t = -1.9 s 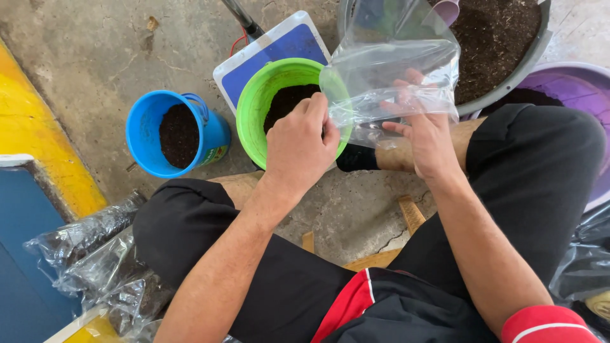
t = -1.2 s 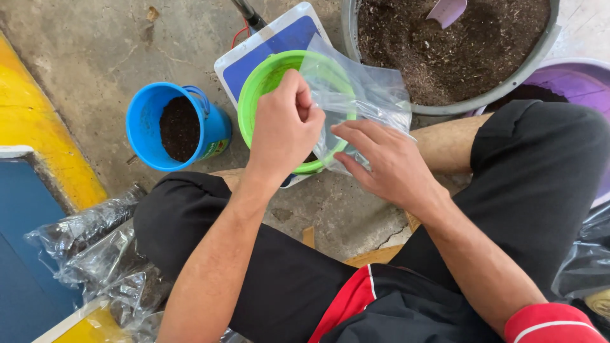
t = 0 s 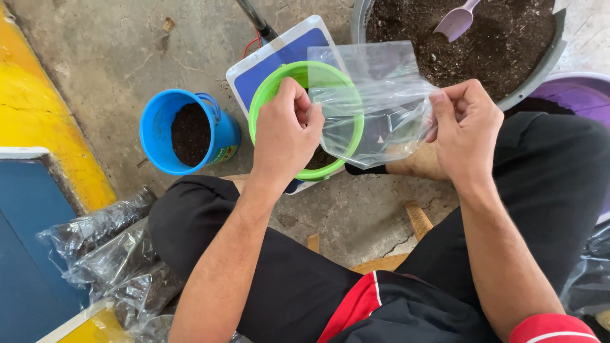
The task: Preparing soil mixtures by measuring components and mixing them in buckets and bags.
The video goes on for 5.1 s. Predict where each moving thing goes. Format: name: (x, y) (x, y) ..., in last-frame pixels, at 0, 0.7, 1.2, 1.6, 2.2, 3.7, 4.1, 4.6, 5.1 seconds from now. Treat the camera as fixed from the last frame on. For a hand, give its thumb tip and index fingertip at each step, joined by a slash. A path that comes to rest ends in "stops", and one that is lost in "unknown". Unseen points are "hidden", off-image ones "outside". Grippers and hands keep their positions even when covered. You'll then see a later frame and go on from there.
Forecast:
clear plastic bag: (372, 105) (386, 109) (389, 104) (375, 103) stops
left hand: (320, 107)/(303, 108) (331, 139)/(315, 137) (329, 141)/(321, 147) (319, 104)/(309, 111) (327, 112)/(310, 122) (331, 116)/(314, 125) stops

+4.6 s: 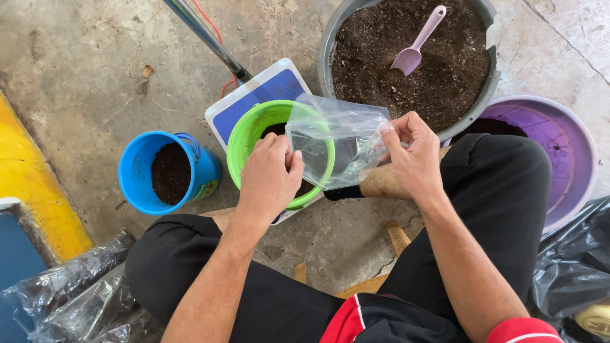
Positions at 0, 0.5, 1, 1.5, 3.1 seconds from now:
clear plastic bag: (336, 140) (337, 141) (342, 139) (365, 128) (407, 159)
left hand: (300, 155)/(286, 162) (301, 155)/(287, 162) (291, 144)/(277, 153) (349, 176)/(345, 139) (377, 171)/(381, 165)
right hand: (384, 125)/(388, 135) (383, 125)/(388, 133) (398, 122)/(400, 130) (418, 117)/(430, 105) (359, 318)/(356, 301)

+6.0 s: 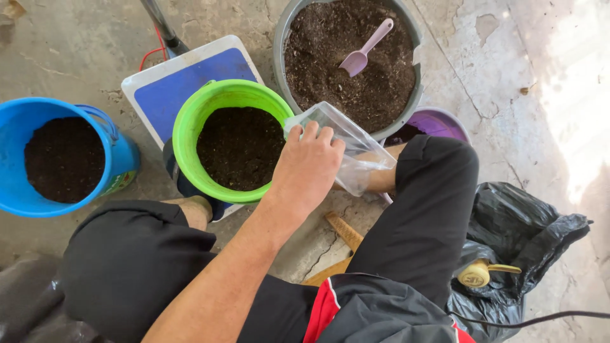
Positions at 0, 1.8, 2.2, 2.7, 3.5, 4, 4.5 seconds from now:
clear plastic bag: (345, 146) (340, 118) (341, 104) (340, 117) (342, 84) (345, 102) (327, 99)
left hand: (329, 156)/(330, 152) (318, 128)/(321, 124) (328, 132)/(325, 121) (332, 132)/(329, 121) (331, 121)/(327, 113) (331, 147)/(338, 125) outside
right hand: (512, 325)/(525, 335) (456, 266)/(445, 236) (371, 148)/(380, 134) (346, 122)/(338, 95) (367, 97)/(363, 93) (379, 103)/(381, 85) (365, 104)/(363, 83)

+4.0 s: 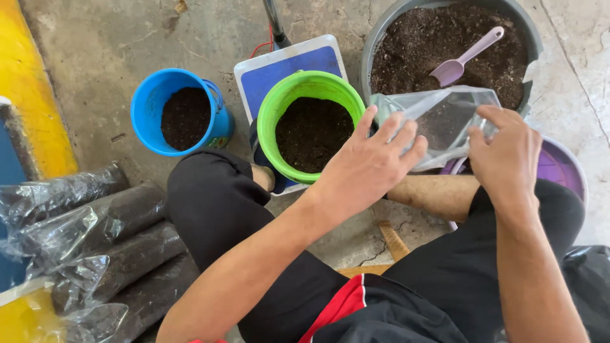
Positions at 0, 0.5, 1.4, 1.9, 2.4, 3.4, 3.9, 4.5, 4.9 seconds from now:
clear plastic bag: (435, 124) (415, 119) (412, 125) (408, 134) (419, 138) (434, 123) (442, 115) (396, 122) (419, 116)
left hand: (401, 162)/(413, 142) (307, 342)/(305, 328) unknown
right hand: (474, 131)/(480, 113) (456, 129)/(458, 108) (458, 135)/(458, 109) (456, 145)/(456, 116) (464, 150)/(468, 120) unknown

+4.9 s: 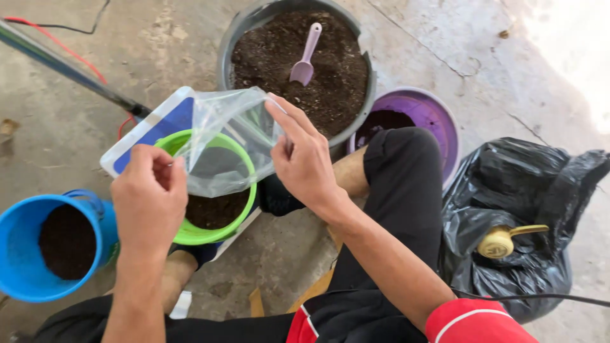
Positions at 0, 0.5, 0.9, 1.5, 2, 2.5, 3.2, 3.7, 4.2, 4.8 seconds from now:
clear plastic bag: (229, 138) (231, 137) (242, 143) (302, 111) (273, 113) (272, 104) (286, 97) (252, 135) (235, 201) (209, 150)
pale green dipper with yellow stains: hidden hidden hidden hidden hidden outside outside (261, 324) outside outside
left hand: (181, 159)/(164, 161) (179, 162)/(165, 172) (188, 170)/(168, 168) outside outside unknown
right hand: (285, 138)/(272, 101) (291, 147)/(277, 114) (294, 153)/(288, 122) (339, 131)/(349, 101) (310, 126)/(313, 91) (327, 119)/(322, 83) (337, 111)/(338, 69) (293, 146)/(292, 106) (289, 214)/(281, 180) (279, 155)/(270, 105)

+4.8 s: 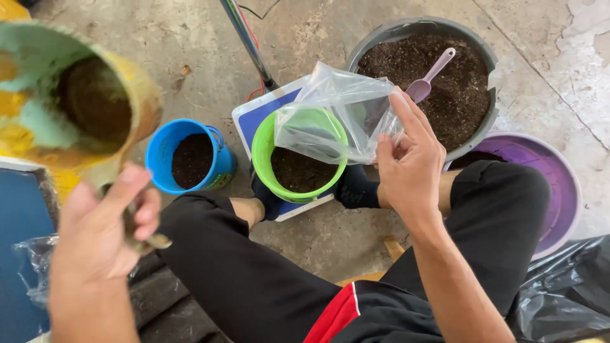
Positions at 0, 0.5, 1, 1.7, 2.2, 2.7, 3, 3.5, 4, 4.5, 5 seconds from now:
clear plastic bag: (335, 114) (336, 129) (344, 138) (314, 132) (300, 110) (277, 138) (287, 177) (304, 161) (302, 179) (306, 171) (288, 180)
pale green dipper with yellow stains: (74, 95) (276, 48) (289, 62) (252, 65) (234, 76) (199, 94) (192, 110) (246, 107) (245, 118) (240, 111) (235, 109)
left hand: (137, 174)/(138, 173) (314, 131)/(277, 98) (302, 124)/(293, 110) (271, 110)/(258, 97) (254, 123)/(238, 111) (225, 143)/(210, 127) (238, 172)/(231, 167) (278, 171)/(268, 164) (284, 182)/(273, 182) (275, 174)/(266, 172) (265, 167)/(257, 160)
right hand: (384, 138)/(395, 95) (384, 137)/(379, 96) (370, 249)/(369, 217) (368, 163)/(358, 145) (347, 103)/(331, 89) (316, 150)/(307, 120) (322, 192)/(308, 160) (271, 189)/(271, 156) (272, 187)/(270, 178) (270, 192)/(267, 150) (284, 221)/(271, 162)

